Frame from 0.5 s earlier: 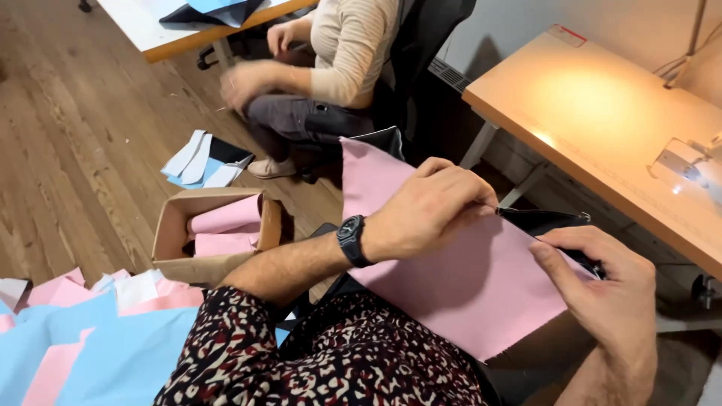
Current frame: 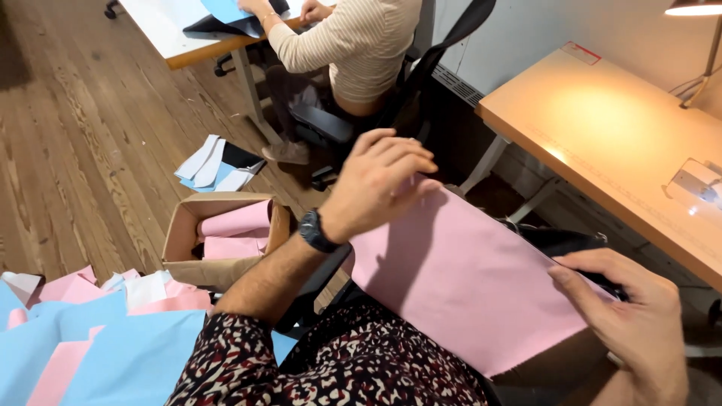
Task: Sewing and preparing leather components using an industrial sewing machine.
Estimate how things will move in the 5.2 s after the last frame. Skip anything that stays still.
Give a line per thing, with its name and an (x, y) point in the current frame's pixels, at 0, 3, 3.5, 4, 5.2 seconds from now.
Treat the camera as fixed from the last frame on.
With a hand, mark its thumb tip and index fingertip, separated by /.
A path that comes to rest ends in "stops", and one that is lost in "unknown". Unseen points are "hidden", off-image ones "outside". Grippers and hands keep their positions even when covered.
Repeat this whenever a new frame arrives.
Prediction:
pink, blue and white leather bag: (468, 276) (508, 275) (519, 269) (483, 266) (471, 223)
left hand: (435, 185)/(427, 167) (447, 196)/(449, 182) (438, 183)/(436, 163) (408, 181)/(399, 170) (354, 253)/(351, 232)

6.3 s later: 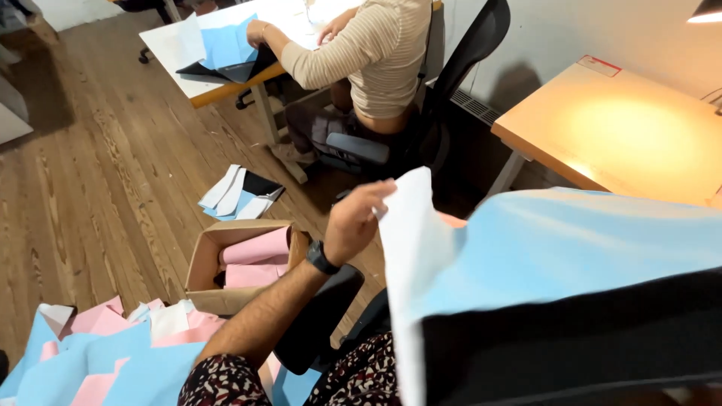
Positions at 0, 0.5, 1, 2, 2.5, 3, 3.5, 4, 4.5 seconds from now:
pink, blue and white leather bag: (541, 288) (415, 263) (430, 247) (529, 262) (677, 366) (625, 311) (396, 240) (311, 295) outside
small black thread snips: hidden hidden (536, 273) (647, 355) outside hidden hidden hidden hidden
left hand: (383, 206)/(383, 204) (342, 166)/(382, 188) (370, 179)/(381, 168) (425, 179)/(448, 164) (531, 262)/(557, 229) (463, 217)/(467, 209) (264, 211)/(274, 205) (169, 348)/(182, 350) outside
right hand: (644, 345)/(640, 332) (501, 359)/(494, 345) (518, 264)/(516, 259) (629, 323)/(614, 318) outside (612, 397)/(643, 394) (504, 248)/(507, 243) (422, 205)/(426, 206) unknown

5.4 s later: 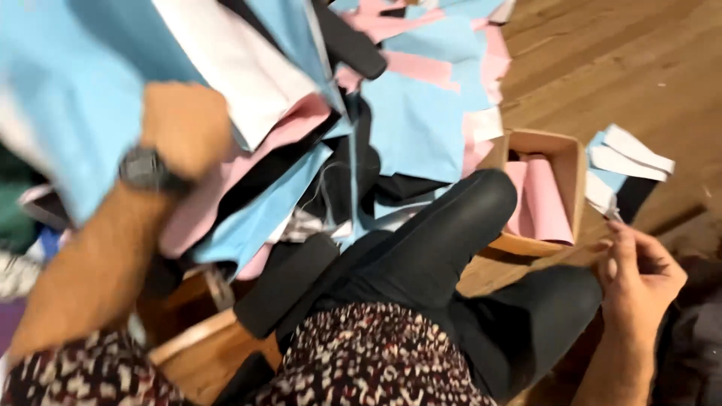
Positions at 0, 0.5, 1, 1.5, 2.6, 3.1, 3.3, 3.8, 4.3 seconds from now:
pink, blue and white leather bag: (130, 79) (241, 9) (241, 9) (241, 9) hidden hidden hidden hidden hidden
light blue, black and pink leather bag: (415, 130) (415, 130) (374, 106) (429, 66) (701, 291) outside outside outside outside
small black thread snips: (616, 217) (625, 219) hidden hidden hidden hidden outside outside outside
left hand: (230, 130)/(221, 129) (417, 146)/(416, 115) (403, 150)/(400, 147) (453, 37)/(448, 37) (703, 359)/outside unknown
right hand: (622, 233)/(610, 226) (629, 245)/(630, 234) (612, 270)/(615, 260) (621, 280)/(623, 270) outside outside outside outside outside

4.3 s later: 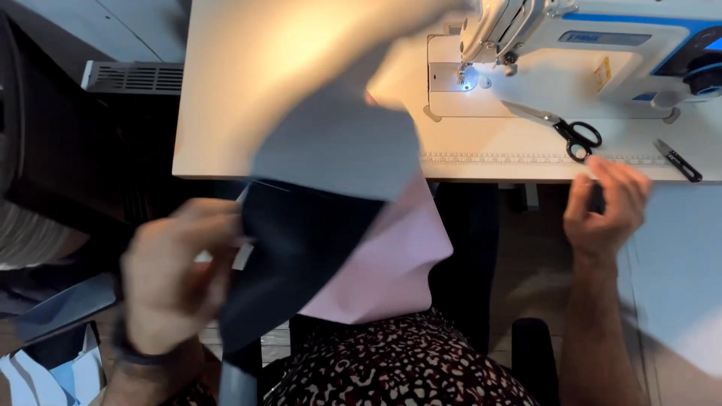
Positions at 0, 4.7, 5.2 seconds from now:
light blue, black and pink leather bag: (333, 180) (394, 65) (394, 65)

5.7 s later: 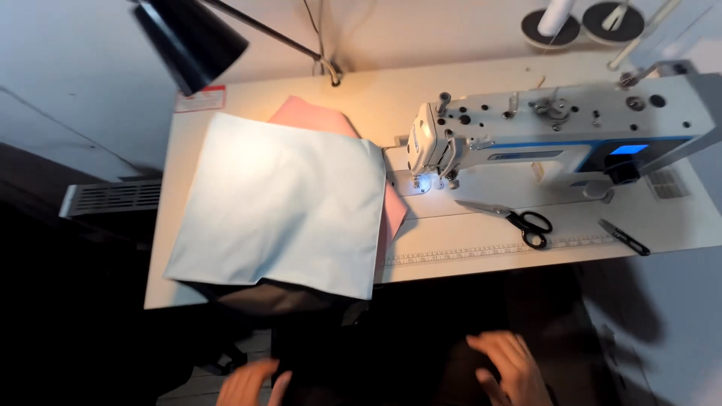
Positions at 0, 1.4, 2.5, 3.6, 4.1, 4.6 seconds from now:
white sewing thread: hidden (590, 88) (459, 184) (453, 196) stops
right hand: (479, 364)/(477, 336) (606, 90)/(608, 75) (454, 149)/(459, 156) (632, 137)/(631, 139) unknown

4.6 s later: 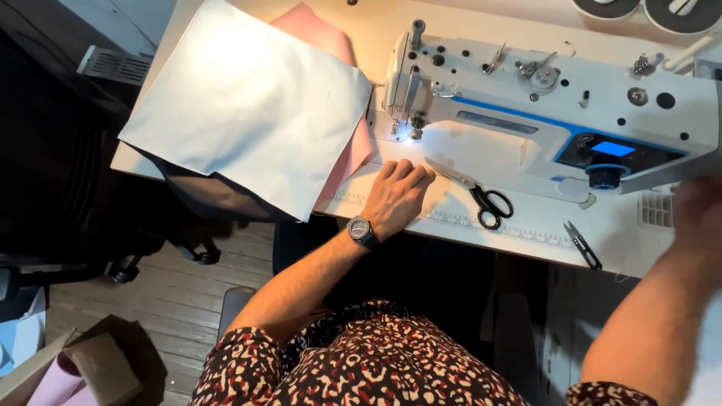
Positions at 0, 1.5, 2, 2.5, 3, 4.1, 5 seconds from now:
white sewing thread: (426, 164) (455, 220) (452, 229) (470, 270) (428, 294) (510, 142) (517, 72)
left hand: (420, 184)/(429, 171) (441, 235)/(451, 225) (441, 250)/(452, 237) (466, 302)/(466, 297) (394, 303)/(401, 301) (479, 155)/(489, 147) (499, 80)/(505, 70)

